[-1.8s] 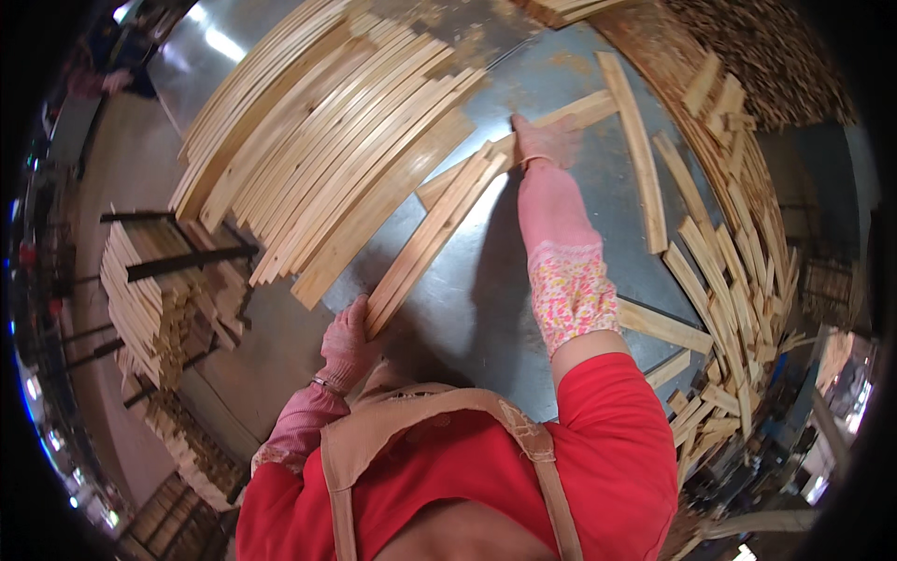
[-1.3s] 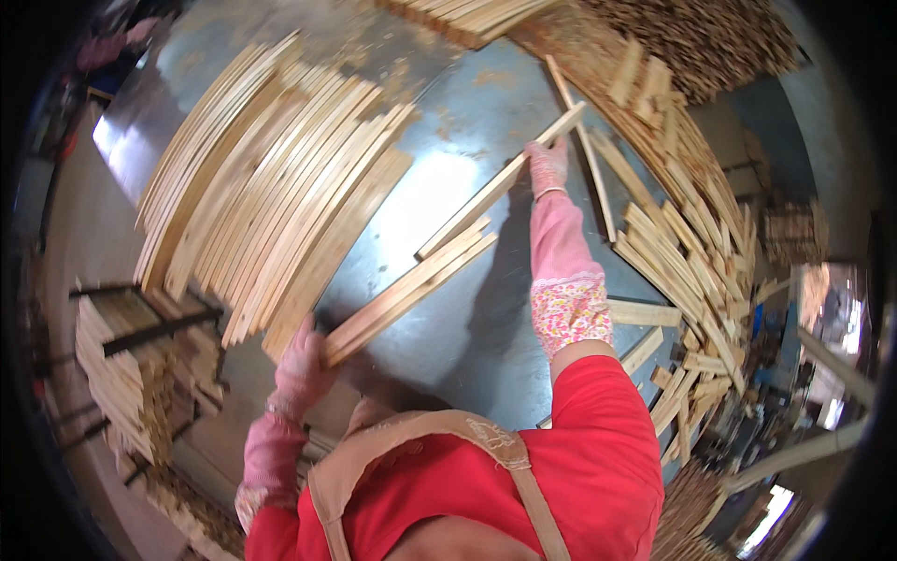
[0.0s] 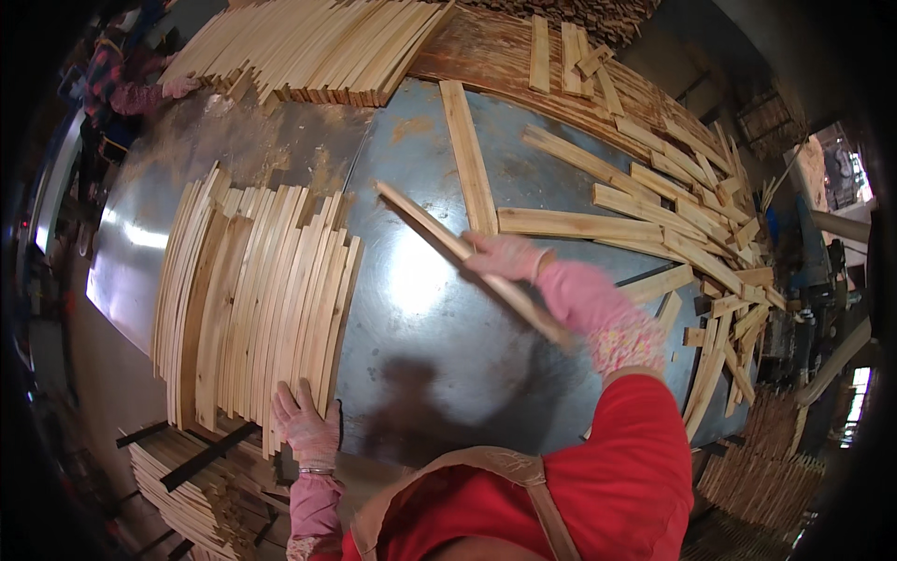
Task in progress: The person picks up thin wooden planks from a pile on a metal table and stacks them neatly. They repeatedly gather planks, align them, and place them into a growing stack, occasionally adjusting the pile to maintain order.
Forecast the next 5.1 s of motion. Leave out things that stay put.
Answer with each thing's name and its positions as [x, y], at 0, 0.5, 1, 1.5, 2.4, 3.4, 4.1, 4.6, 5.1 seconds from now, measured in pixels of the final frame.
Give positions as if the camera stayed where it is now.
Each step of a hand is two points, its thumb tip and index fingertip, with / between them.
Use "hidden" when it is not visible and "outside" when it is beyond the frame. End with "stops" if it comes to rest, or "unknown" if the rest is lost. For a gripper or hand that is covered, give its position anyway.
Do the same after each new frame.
small bundle of wooden planks: [334, 320] [322, 341] [322, 341] [322, 341] hidden hidden hidden hidden hidden
long pale wooden plank: [472, 261] [335, 317] [289, 410] [289, 410] hidden hidden hidden hidden hidden
wide wooden plank: [468, 157] [468, 168] [432, 287] [223, 330] hidden hidden hidden hidden hidden
ridged wooden plank: [662, 325] [662, 325] [662, 325] [662, 325] [638, 384] [673, 208] [619, 95] stops
reddish-streaked wooden plank: [582, 224] [582, 224] [582, 224] [582, 224] [582, 224] [681, 244] [669, 308] [651, 366] [491, 363]
pale wooden plank: [652, 286] [652, 286] [652, 286] [652, 286] [652, 286] [652, 286] [628, 326] [587, 355] [461, 350]
grain-striped wooden plank: hidden hidden hidden hidden hidden hidden [636, 197] [601, 303] [435, 325]
left hand: [333, 410]/[299, 381] [341, 412]/[299, 380] [338, 396]/[293, 367] [233, 352]/[221, 345] [270, 291]/[246, 261] [590, 308]/[583, 276] [542, 369]/[546, 335] [525, 420]/[523, 393] [418, 435]/[392, 412]
right hand: [466, 263]/[468, 239] [475, 199]/[497, 186] [497, 303]/[487, 289] [488, 328]/[483, 307] [612, 413]/[604, 404] [684, 231]/[670, 232] [659, 259]/[674, 244] [590, 353]/[587, 341] [519, 393]/[517, 371]

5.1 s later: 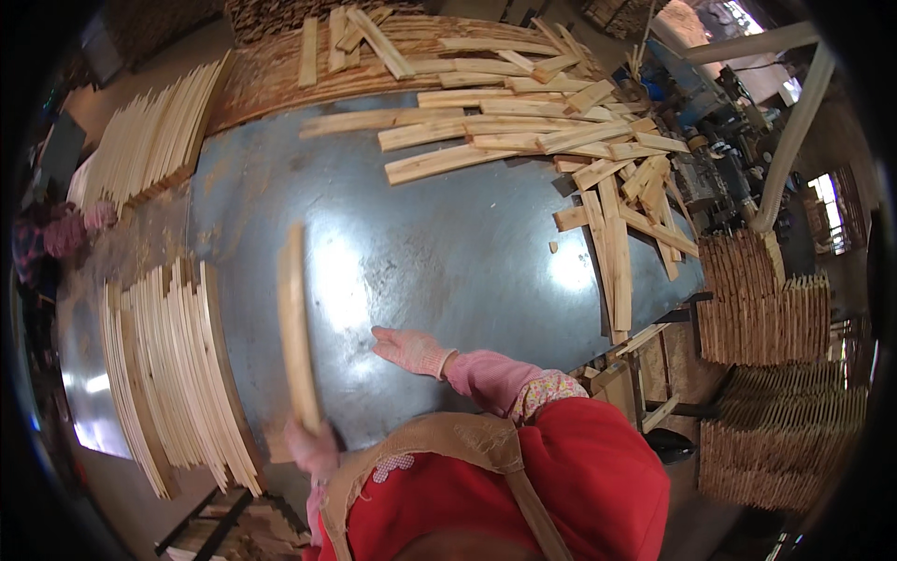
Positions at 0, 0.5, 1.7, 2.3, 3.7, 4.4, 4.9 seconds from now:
reddish-streaked wooden plank: [296, 330] [228, 373] hidden hidden hidden hidden hidden
dark-stained wooden plank: [381, 121] [381, 121] [480, 312] [386, 301] [333, 286] [332, 298] [269, 369]
pale wooden plank: hidden hidden [531, 272] [488, 292] [347, 283] [336, 291] [271, 370]
long pale wooden plank: hidden hidden [620, 137] [620, 137] [620, 137] [355, 291] [280, 361]
left hand: [325, 425]/[295, 412] [273, 461]/[236, 458] [459, 386]/[462, 345] [378, 397]/[373, 356] [371, 358]/[350, 336] [335, 350]/[354, 344] [297, 432]/[272, 422]
right hand: [375, 349]/[376, 331] [419, 148]/[434, 125] [496, 291]/[525, 267] [465, 337]/[480, 309] [392, 231]/[396, 210] [319, 248]/[326, 251] [266, 376]/[270, 353]

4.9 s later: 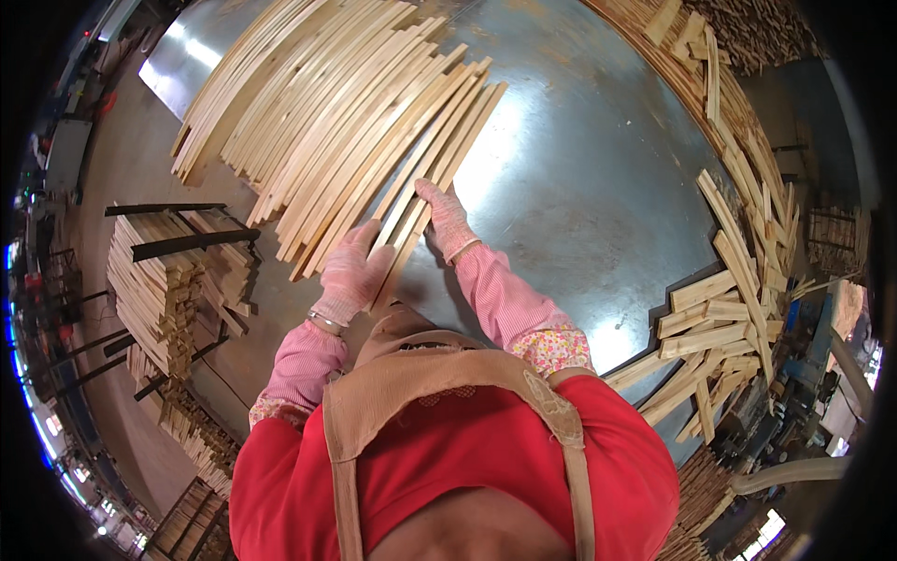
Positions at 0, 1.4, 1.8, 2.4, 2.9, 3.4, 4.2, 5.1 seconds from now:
long pale wooden plank: [443, 185] [439, 167] [438, 162] hidden hidden hidden hidden hidden
small bundle of wooden planks: hidden [414, 129] [365, 108] [333, 141] [274, 120] [271, 125] [294, 97] [263, 81]
left hand: [389, 251]/[370, 220] [364, 280]/[365, 221] [337, 250]/[335, 193] [311, 142]/[319, 111] [239, 125]/[230, 108] [315, 272]/[311, 281] [274, 170]/[261, 158] [235, 142]/[234, 140]
right hand: [419, 182]/[432, 169] [430, 170]/[419, 164] [408, 169]/[446, 171] [383, 166]/[382, 135] [424, 157]/[437, 127] [408, 171]/[420, 160] [404, 164]/[442, 148] [386, 166]/[431, 157]

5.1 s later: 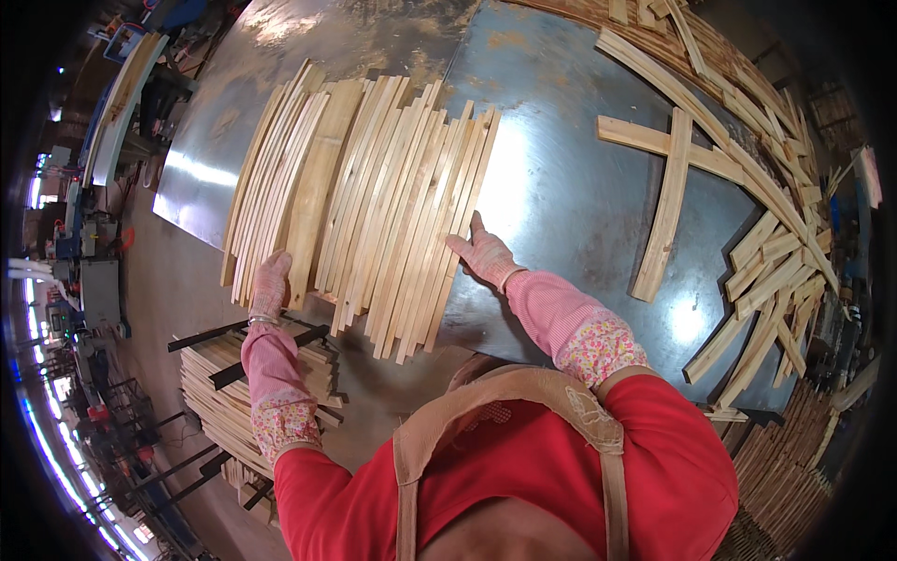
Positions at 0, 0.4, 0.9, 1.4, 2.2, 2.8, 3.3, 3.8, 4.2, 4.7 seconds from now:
pale wooden plank: [664, 205] [664, 205] [664, 205] [661, 139] [591, 131] [580, 144] [549, 176] [461, 220] hidden hidden
knotty wooden plank: [673, 146] [673, 146] [673, 146] [673, 146] [673, 146] [673, 146] [567, 192] [482, 214] hidden hidden
wide wooden plank: hidden hidden [606, 39] [606, 39] [599, 35] [585, 49] [574, 125] [501, 195] [526, 228] [505, 212]
narrow wooden plank: hidden hidden [633, 72] [633, 72] [633, 72] [594, 77] [557, 173] hidden hidden hidden
long wooden plank: hidden hidden hidden hidden [669, 237] [669, 237] [669, 237] [669, 237] [672, 252] [513, 179]
left hand: [287, 255]/[284, 252] [283, 255]/[281, 253] [277, 270]/[256, 249] [597, 223]/[590, 215] [569, 189]/[568, 191] [577, 177]/[581, 183] [545, 177]/[550, 184] [488, 287]/[463, 261] [514, 275]/[516, 259] [498, 295]/[493, 252]
right hand: [447, 240]/[481, 216] [447, 239]/[480, 217] [529, 213]/[535, 180] [624, 189]/[640, 161] [653, 76]/[656, 58] [633, 107]/[635, 76] [575, 184]/[563, 172] [453, 322]/[464, 293] [642, 264]/[671, 247] [477, 300]/[473, 276]

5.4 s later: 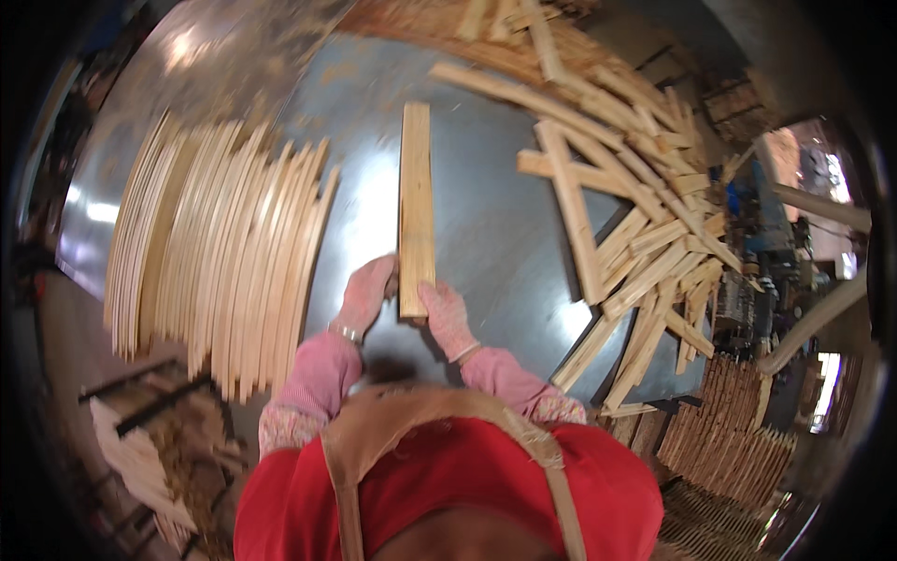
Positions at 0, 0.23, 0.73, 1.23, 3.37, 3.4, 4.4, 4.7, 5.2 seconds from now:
wide wooden plank: [416, 208] [514, 133] [581, 51] [581, 51] hidden hidden hidden hidden hidden
long wide wooden plank: [526, 97] [526, 97] [507, 78] [489, 109] [479, 292] [467, 294] [326, 293] [323, 280] [329, 266]
short wooden plank: [572, 210] [572, 210] [572, 210] [572, 210] [508, 252] [502, 248] [418, 277] [344, 244] hidden
left hand: [395, 261]/[399, 267] [413, 279]/[410, 270] [410, 286]/[407, 275] [423, 270]/[421, 256] [428, 320]/[424, 314] [418, 323]/[414, 315] [300, 346]/[296, 336] [307, 348]/[311, 334] [327, 344]/[317, 327]
right hand: [422, 283]/[416, 284] [511, 203]/[507, 206] [547, 109]/[563, 95] [513, 144]/[525, 140] [499, 253]/[523, 257] [495, 250]/[527, 255] [409, 263]/[420, 253] [332, 271]/[326, 279] [325, 339]/[331, 312]

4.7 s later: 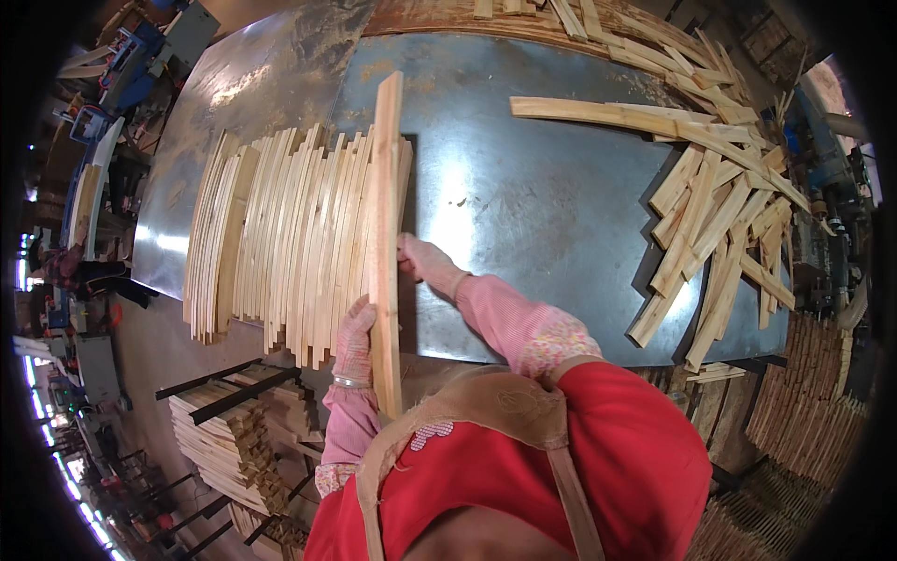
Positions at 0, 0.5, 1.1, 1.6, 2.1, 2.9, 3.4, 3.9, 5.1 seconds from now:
pale wooden plank: hidden [692, 221] [679, 233] [660, 230] [586, 253] [611, 276] [425, 233] hidden hidden
wide wooden plank: hidden hidden [721, 226] [697, 243] [592, 207] [622, 208] [443, 221] hidden hidden
short wide wooden plank: hidden [718, 310] [718, 310] [718, 310] [715, 298] [625, 266] [494, 246] hidden hidden
narrow pale wooden plank: hidden hidden hidden hidden hidden hidden [628, 101] [613, 78] [496, 194]
left hand: [376, 308]/[381, 298] [398, 307]/[387, 293] [614, 278]/[607, 268] [617, 230]/[612, 256] [543, 272]/[523, 266] [603, 261]/[597, 247] [444, 310]/[414, 291] [442, 319]/[414, 290] [498, 252]/[477, 241]
right hand: [398, 239]/[395, 250] [397, 304]/[403, 282] [651, 266]/[664, 254] [655, 253]/[669, 252] [691, 310]/[721, 307] [610, 289]/[598, 276] [481, 263]/[487, 252] [595, 113]/[613, 84] [504, 289]/[502, 275]

